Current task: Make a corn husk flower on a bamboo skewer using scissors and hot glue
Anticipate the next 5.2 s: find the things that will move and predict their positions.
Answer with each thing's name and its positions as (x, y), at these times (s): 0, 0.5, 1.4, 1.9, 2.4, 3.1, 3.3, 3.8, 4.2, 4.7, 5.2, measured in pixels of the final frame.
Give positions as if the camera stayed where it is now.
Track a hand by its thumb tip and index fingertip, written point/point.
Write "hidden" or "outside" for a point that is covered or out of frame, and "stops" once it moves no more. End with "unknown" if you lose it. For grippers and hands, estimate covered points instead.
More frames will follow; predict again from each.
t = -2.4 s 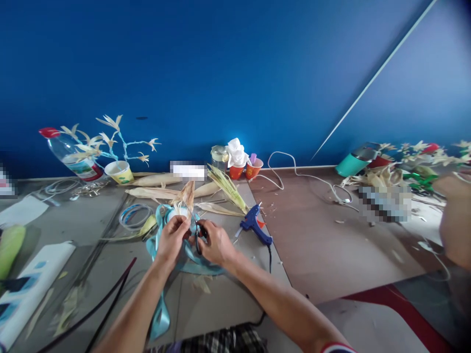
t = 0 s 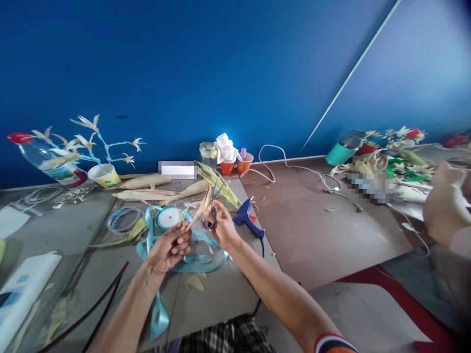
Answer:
black-handled scissors: (213, 210) (213, 209) (191, 235) (191, 233) (191, 233) (193, 233) (193, 232) (191, 238) stops
broad tan corn husk piece: (202, 208) (202, 207) (182, 200) (189, 202) (189, 201) (190, 201) (193, 204) (187, 225) (181, 230) (171, 233) (174, 232)
left hand: (188, 228)/(186, 229) (191, 226)/(192, 232) (174, 220)/(175, 222) (182, 221)/(180, 223) (180, 221)/(180, 224) (177, 220)/(176, 222) (173, 219)/(172, 218) (162, 216)/(157, 212) stops
right hand: (204, 212)/(208, 204) (203, 212)/(209, 206) (187, 243)/(187, 232) (187, 239)/(187, 231) (185, 239)/(187, 231) (185, 240)/(188, 231) (185, 241)/(188, 231) (187, 248)/(187, 241) (187, 252)/(184, 245) stops

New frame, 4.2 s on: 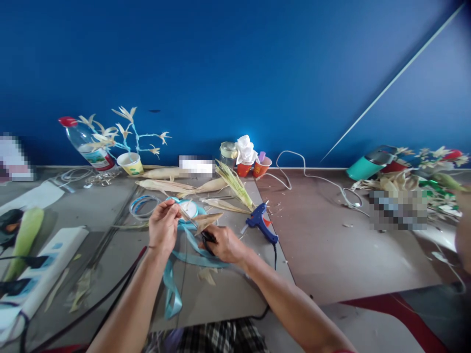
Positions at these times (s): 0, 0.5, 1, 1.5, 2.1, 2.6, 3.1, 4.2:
black-handled scissors: (205, 235) (204, 235) (205, 234) (205, 233) (209, 229) (207, 234) (204, 231) (210, 227)
broad tan corn husk piece: (207, 221) (197, 222) (200, 222) (204, 222) (201, 231) stops
left hand: (180, 205)/(173, 203) (178, 205)/(172, 203) (181, 205)/(175, 203) (181, 206)/(178, 206) (178, 204)/(176, 207) (177, 204)/(174, 207) (185, 206)/(181, 208) (181, 205)/(177, 210)
right hand: (203, 245)/(199, 237) (203, 244)/(200, 238) (202, 244)/(199, 237) (204, 241)/(200, 230) (207, 234)/(205, 226) (201, 241)/(201, 231) (203, 243)/(199, 236) (204, 235)/(203, 229)

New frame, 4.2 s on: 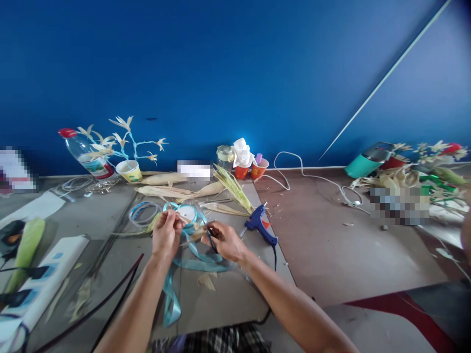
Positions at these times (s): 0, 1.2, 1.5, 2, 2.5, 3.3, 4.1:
black-handled scissors: (209, 231) (207, 235) (206, 235) (202, 239) (204, 237) (231, 212) (237, 208)
small corn husk petal: (182, 219) (184, 217) (185, 218) (180, 221) (180, 218) (192, 222) (203, 223)
left hand: (178, 210)/(176, 216) (179, 210)/(176, 217) (178, 209)/(176, 217) (178, 210)/(176, 214) (178, 209)/(176, 213) (187, 212)/(186, 213) unknown
right hand: (203, 240)/(202, 233) (202, 245)/(201, 236) (201, 246)/(200, 238) (200, 250)/(198, 246) (201, 246)/(201, 239) (226, 224)/(230, 201) (202, 227)/(203, 225)

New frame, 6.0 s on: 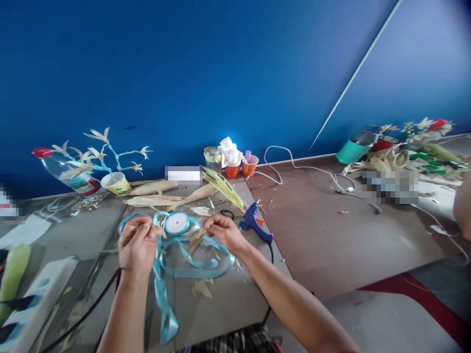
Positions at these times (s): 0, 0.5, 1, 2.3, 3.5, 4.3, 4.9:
small corn husk petal: (202, 229) (196, 237) (196, 254) hidden hidden hidden hidden
corn husk flower on skewer: hidden hidden (190, 228) (239, 185) (186, 219) (202, 223) (204, 225)
left hand: (152, 224)/(147, 222) (164, 227)/(159, 221) (193, 234)/(164, 208) (189, 229)/(200, 226) (193, 231)/(192, 232) (198, 239)/(195, 238) (199, 239)/(198, 234)
right hand: (204, 226)/(207, 229) (197, 237)/(200, 240) (200, 245)/(200, 246) (240, 202)/(241, 208) (206, 235)/(206, 238) (208, 222)/(212, 230) (208, 226)/(209, 231)

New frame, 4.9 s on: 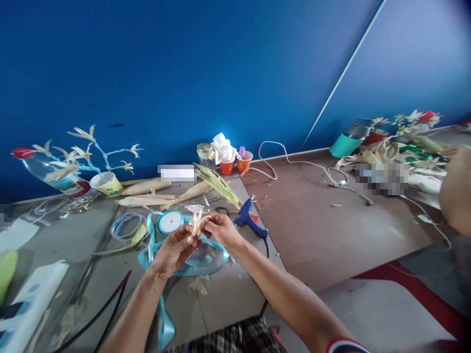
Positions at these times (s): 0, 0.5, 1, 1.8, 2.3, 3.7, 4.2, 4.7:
blue hot glue gun: (248, 216) (248, 216) (248, 216) (248, 216) (248, 216) (243, 214) (244, 217) (262, 210)
corn husk flower on skewer: (197, 224) (197, 224) (197, 224) (197, 224) (197, 221) (170, 212) stops
long pale corn husk strip: (196, 208) (196, 208) (196, 208) (196, 208) (196, 208) (196, 208) (196, 208) (223, 216)
left hand: (193, 238)/(192, 233) (193, 238)/(193, 235) (193, 238)/(191, 237) (196, 237)/(194, 235) (196, 232)/(193, 232) (172, 224)/(169, 226) stops
right hand: (202, 225)/(203, 230) (201, 225)/(201, 231) (200, 224)/(202, 230) (201, 225)/(202, 230) (201, 220)/(202, 228) (244, 219)/(244, 210) (251, 230)/(249, 222) (254, 222)/(255, 211)

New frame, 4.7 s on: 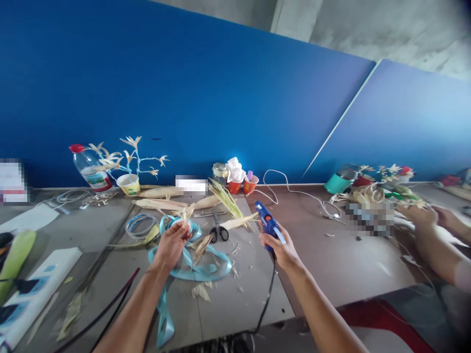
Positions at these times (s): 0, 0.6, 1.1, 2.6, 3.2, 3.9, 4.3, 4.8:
blue hot glue gun: (269, 224) (230, 222) hidden (214, 236) (214, 238) (215, 237) stops
corn husk flower on skewer: (187, 214) (198, 224) (200, 222) (194, 214) stops
long pale corn husk strip: (236, 224) (220, 272) (190, 265) (196, 279) stops
left hand: (189, 224)/(186, 228) (198, 234)/(201, 229) (200, 231)/(196, 233) (197, 224)/(190, 229) stops
right hand: (261, 233)/(261, 225) (226, 239)/(228, 226) unknown

